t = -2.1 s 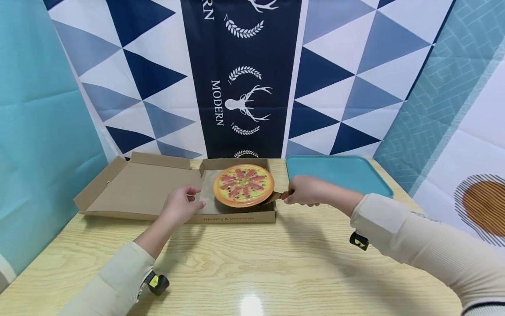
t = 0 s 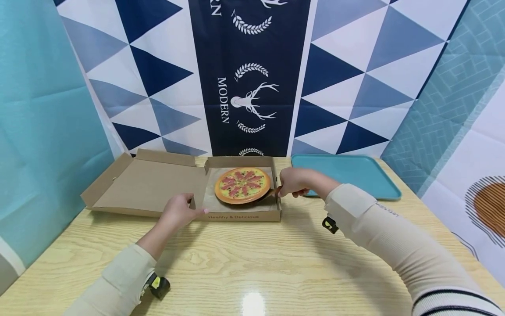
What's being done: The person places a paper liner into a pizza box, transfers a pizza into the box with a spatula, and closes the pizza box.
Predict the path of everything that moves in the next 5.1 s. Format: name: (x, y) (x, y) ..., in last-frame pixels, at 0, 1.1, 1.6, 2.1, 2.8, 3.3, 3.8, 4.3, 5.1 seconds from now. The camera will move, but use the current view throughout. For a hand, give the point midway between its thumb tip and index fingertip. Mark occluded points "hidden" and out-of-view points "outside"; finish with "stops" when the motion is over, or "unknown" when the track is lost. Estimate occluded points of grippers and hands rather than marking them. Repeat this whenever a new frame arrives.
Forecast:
metal spatula with wooden handle: (275, 191) (273, 183) (276, 187) (282, 188) (288, 184) (296, 178) (293, 185) (294, 188) (300, 193)
right hand: (291, 196) (291, 181) (300, 180) (308, 173) (311, 169) (317, 160) (329, 174) (327, 188) (339, 199)

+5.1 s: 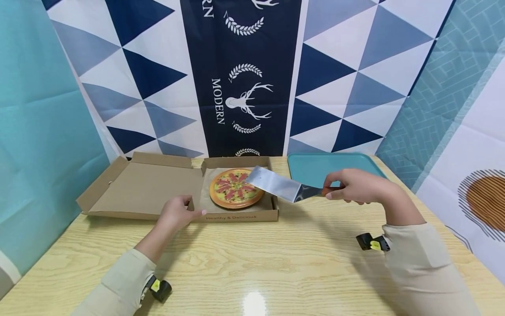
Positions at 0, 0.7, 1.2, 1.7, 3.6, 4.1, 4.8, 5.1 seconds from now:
metal spatula with wooden handle: (296, 191) (322, 189) (334, 188) (348, 187) (379, 181) (384, 181) (385, 186) (385, 186)
right hand: (334, 197) (354, 199) (366, 201) (376, 199) (395, 197) (403, 197) (393, 184) (371, 184)

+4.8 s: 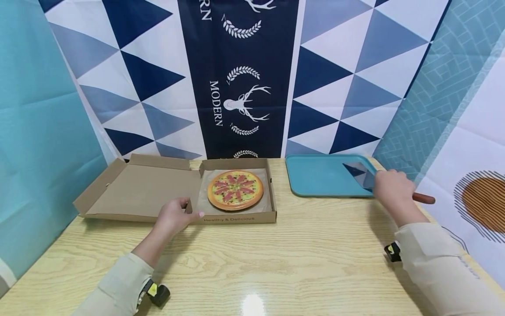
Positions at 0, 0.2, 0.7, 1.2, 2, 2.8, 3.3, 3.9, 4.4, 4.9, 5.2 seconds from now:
cardboard pizza box: (193, 189) (193, 189) (193, 189) (193, 189) (193, 189) (193, 189) (194, 186) (196, 182) (199, 181) stops
left hand: (204, 205) (203, 205) (203, 205) (195, 205) (156, 219) (134, 205) (139, 194) (145, 184) (149, 181) (152, 180) (155, 179)
right hand: (390, 185) (368, 186) (334, 192) (308, 191) (287, 188) (281, 195) (280, 197) (280, 200) (279, 207) (280, 206) (289, 190)

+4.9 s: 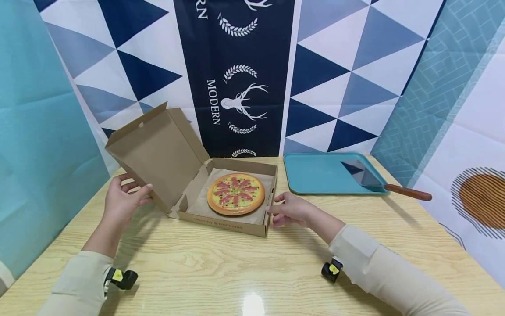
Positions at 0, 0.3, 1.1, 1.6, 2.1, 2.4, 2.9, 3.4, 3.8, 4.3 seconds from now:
toy pizza: (236, 194) (235, 193) (235, 193) (236, 195) (237, 198) (237, 199) (237, 201) (238, 204) stops
cardboard pizza box: (198, 180) (199, 180) (199, 179) (200, 180) (203, 181) (205, 180) (208, 181) (214, 181) (217, 180) (222, 181)
left hand: (150, 180) (152, 179) (151, 179) (151, 176) (156, 174) (159, 173) (165, 171) (170, 167) (175, 164) (182, 160)
right hand: (278, 205) (288, 188) (283, 169) (285, 172) (288, 177) (290, 180) (293, 186) (297, 193) (298, 197) (294, 196)

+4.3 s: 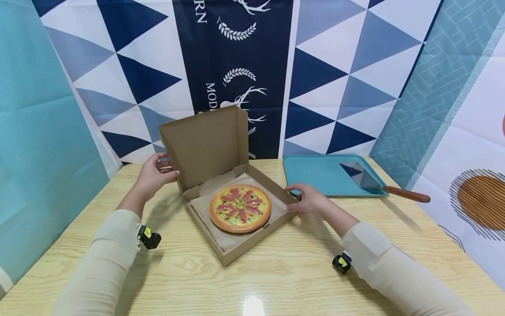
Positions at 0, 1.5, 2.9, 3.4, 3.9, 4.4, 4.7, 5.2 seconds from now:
toy pizza: (240, 208) (244, 209) (246, 197) stops
cardboard pizza box: (222, 183) (236, 183) (242, 176) (243, 176) (241, 173) (242, 170) (242, 172) (244, 177)
left hand: (181, 163) (201, 153) (211, 146) (211, 145) (208, 139) (208, 135) (208, 138) (210, 151)
right hand: (293, 198) (294, 218) (293, 169) (285, 144) (285, 144) (285, 139) (287, 137) (289, 145)

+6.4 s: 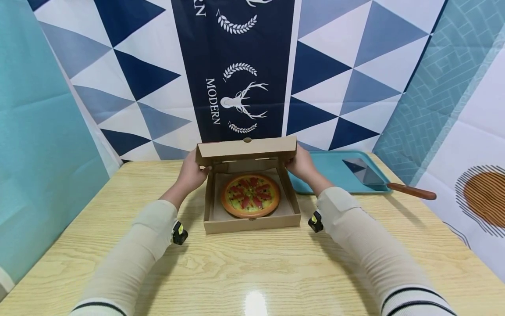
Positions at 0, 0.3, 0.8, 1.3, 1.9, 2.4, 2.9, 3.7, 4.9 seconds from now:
cardboard pizza box: (250, 180) (250, 181) (250, 182) (250, 185) (251, 187) stops
left hand: (219, 159) (219, 158) (216, 162) (211, 162) (218, 169) (222, 180) (222, 190) (224, 205) (236, 212)
right hand: (296, 154) (296, 153) (296, 155) (302, 158) (302, 159) (299, 174) (300, 183) (301, 197) (288, 206)

